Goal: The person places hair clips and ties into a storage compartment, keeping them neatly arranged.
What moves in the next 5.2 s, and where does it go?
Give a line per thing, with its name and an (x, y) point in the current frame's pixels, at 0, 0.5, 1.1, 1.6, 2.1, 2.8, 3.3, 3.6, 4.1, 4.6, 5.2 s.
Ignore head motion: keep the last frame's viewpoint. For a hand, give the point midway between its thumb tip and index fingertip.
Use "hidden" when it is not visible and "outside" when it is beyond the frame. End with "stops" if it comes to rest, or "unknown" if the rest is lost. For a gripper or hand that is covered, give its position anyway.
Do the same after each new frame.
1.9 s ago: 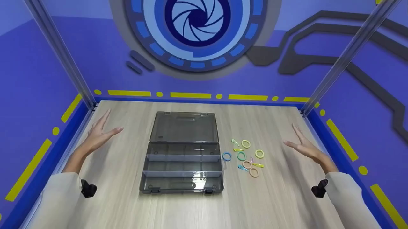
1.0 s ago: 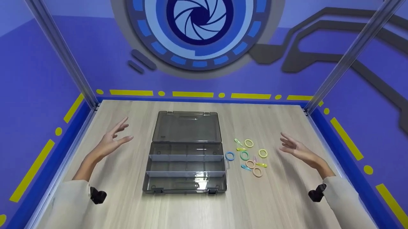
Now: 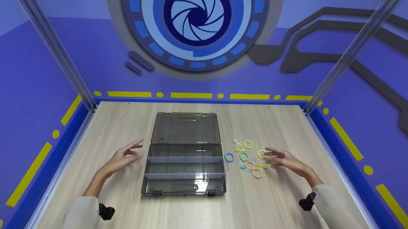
yellow hair tie: (262, 154) (262, 154) (262, 154) (262, 154) (261, 154) (264, 155) (262, 153) (257, 152) (245, 151) (232, 154) (220, 159)
left hand: (145, 150) (149, 161) (151, 165) stops
right hand: (270, 155) (269, 158) (270, 152) (266, 152) (265, 154) (267, 154) (266, 152) (262, 151) (251, 151) (238, 154) (226, 158)

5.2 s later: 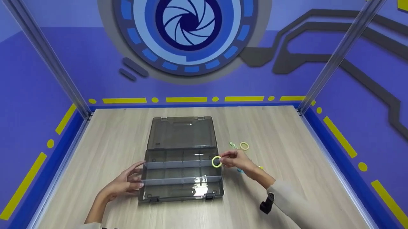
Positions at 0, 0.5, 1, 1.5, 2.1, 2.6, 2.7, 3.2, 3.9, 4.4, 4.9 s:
yellow hair tie: (217, 162) (201, 164) (187, 166) (177, 166) (165, 173) (158, 174) (158, 174) (153, 176) stops
right hand: (222, 161) (207, 164) (193, 165) (183, 165) (171, 172) (164, 173) (164, 173) (162, 175) (175, 168) (189, 156) (213, 149)

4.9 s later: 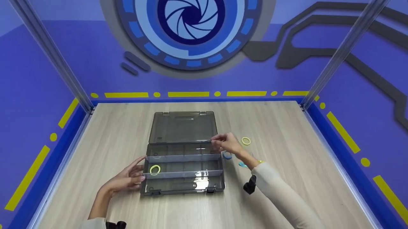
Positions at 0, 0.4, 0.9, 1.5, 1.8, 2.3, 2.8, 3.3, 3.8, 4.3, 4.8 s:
peach hair tie: (248, 162) (248, 162) (248, 162) (248, 162) (248, 162) (248, 161) (251, 157) (250, 153) (242, 152) (227, 152) (210, 154)
right hand: (215, 144) (229, 139) (242, 140) (251, 148) (252, 156) (251, 161) (253, 156) (252, 153) (245, 152) (231, 151) (215, 155)

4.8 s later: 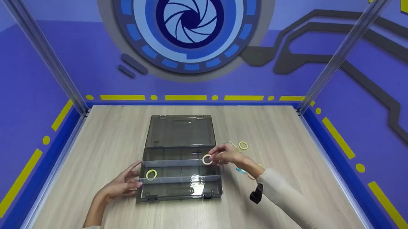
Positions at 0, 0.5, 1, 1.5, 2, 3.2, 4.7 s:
peach hair tie: (207, 159) (194, 164) (186, 168) (177, 173) (170, 173) (163, 175) (163, 174)
right hand: (212, 159) (199, 164) (191, 167) (181, 172) (176, 172) (171, 174) (229, 152)

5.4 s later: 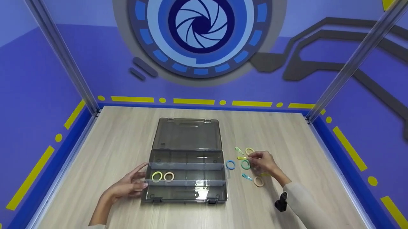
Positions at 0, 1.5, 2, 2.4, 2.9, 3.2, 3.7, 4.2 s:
green hair tie: (245, 164) (246, 166) (243, 166) (238, 167) (229, 166) (224, 166) (214, 168) (205, 170)
right hand: (251, 161) (251, 164) (248, 164) (242, 166) (234, 164) (229, 166) (219, 169) (210, 171)

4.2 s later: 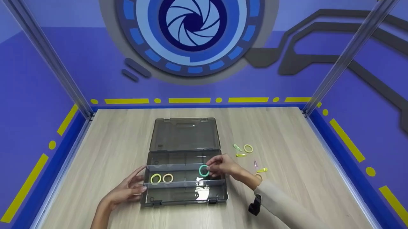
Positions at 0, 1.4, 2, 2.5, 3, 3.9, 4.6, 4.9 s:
green hair tie: (204, 170) (183, 176) stops
right hand: (209, 170) (189, 176) (188, 178) (195, 172) (222, 156) (235, 161) stops

